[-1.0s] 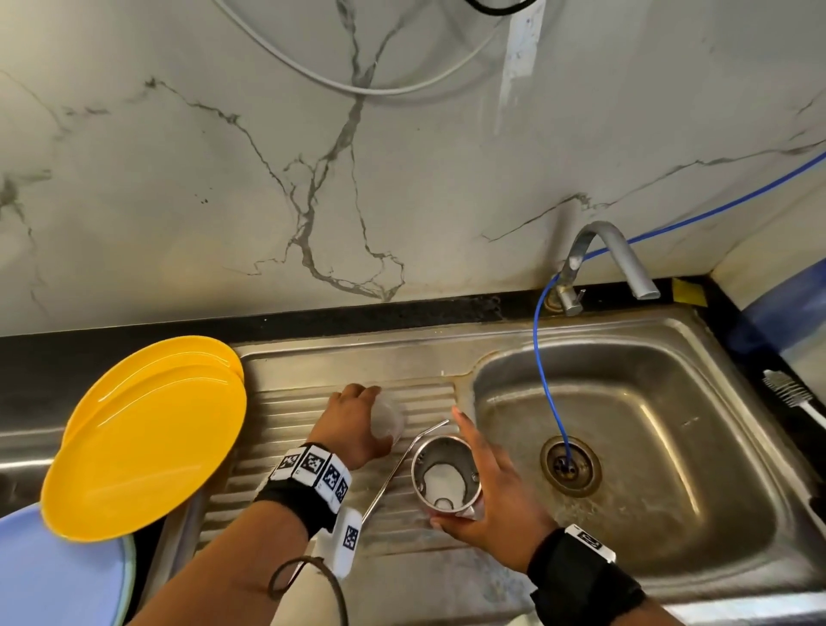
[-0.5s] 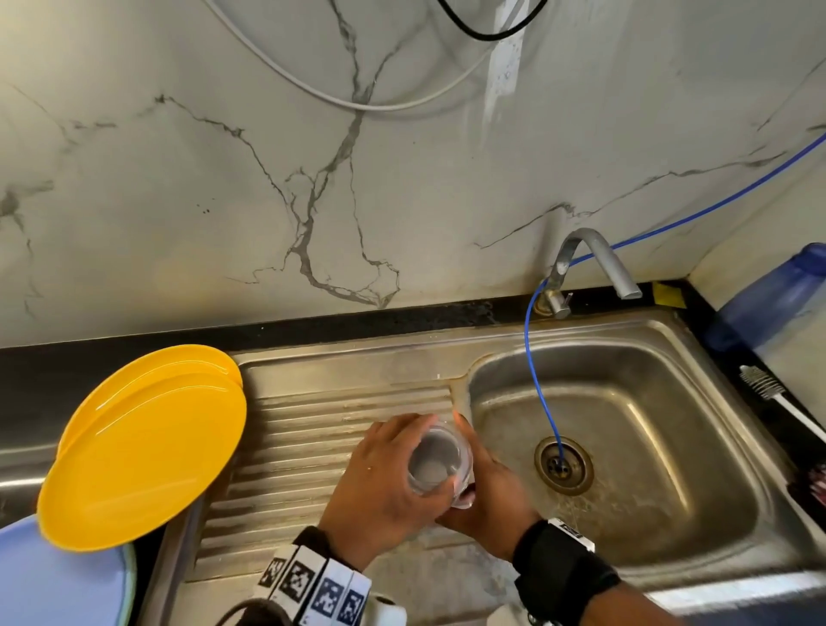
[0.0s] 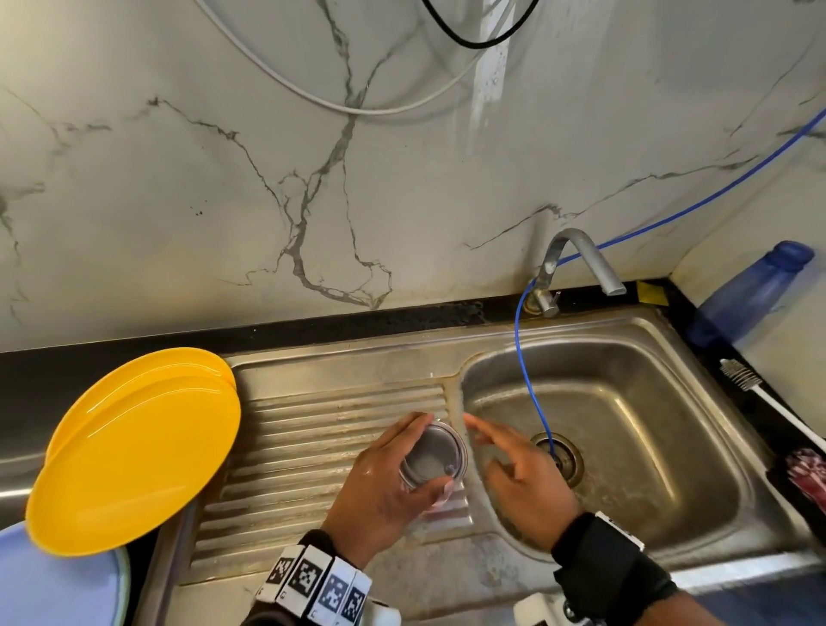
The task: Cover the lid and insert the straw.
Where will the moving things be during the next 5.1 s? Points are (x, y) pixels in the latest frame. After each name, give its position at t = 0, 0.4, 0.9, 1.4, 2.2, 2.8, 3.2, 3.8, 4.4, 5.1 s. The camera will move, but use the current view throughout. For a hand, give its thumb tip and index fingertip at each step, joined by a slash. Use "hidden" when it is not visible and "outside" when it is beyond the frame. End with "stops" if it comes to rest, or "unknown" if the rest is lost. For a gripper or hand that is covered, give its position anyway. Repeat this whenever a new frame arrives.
pink steel tumbler: (435, 471) (430, 479) (429, 475) (426, 485) (426, 485) (430, 479) (430, 478) (430, 480) (429, 478) (428, 467)
bent metal straw: hidden hidden hidden (381, 488) (463, 388) (485, 397) (465, 396) (414, 429) (419, 420) (416, 395)
left hand: (458, 483)/(434, 413) (453, 480)/(436, 416) (448, 485)/(428, 410) (380, 504)/(365, 491) (406, 462)/(402, 454) (454, 504)/(408, 408) (455, 504)/(398, 401) (456, 507)/(388, 396) (454, 507)/(395, 399) (457, 484)/(423, 407)
right hand: (486, 462)/(463, 415) (439, 466)/(433, 421) (441, 473)/(432, 425) (451, 472)/(458, 408) (484, 383)/(482, 356) (514, 380)/(504, 369) (489, 375)/(477, 369) (409, 411)/(407, 408) (428, 432)/(422, 402) (451, 473)/(458, 415)

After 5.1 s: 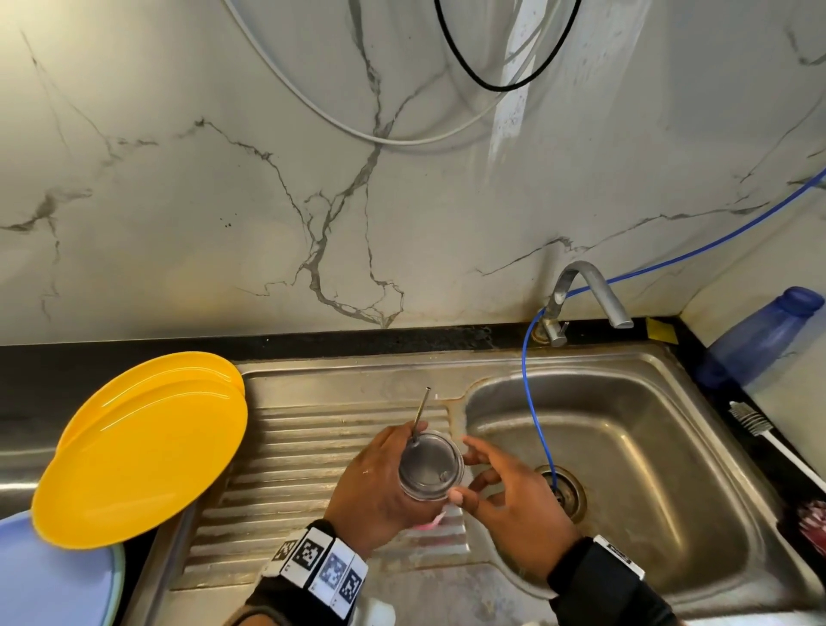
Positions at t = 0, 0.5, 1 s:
pink steel tumbler: (429, 484) (409, 368) (402, 363)
clear round plastic lid: (430, 465) (409, 347) (400, 342)
bent metal straw: (421, 412) (395, 306) (372, 312)
left hand: (456, 503)/(426, 424) (428, 378)/(394, 319) (425, 374)/(387, 324)
right hand: (451, 492)/(461, 434) (490, 476)/(489, 432) (493, 471)/(490, 435)

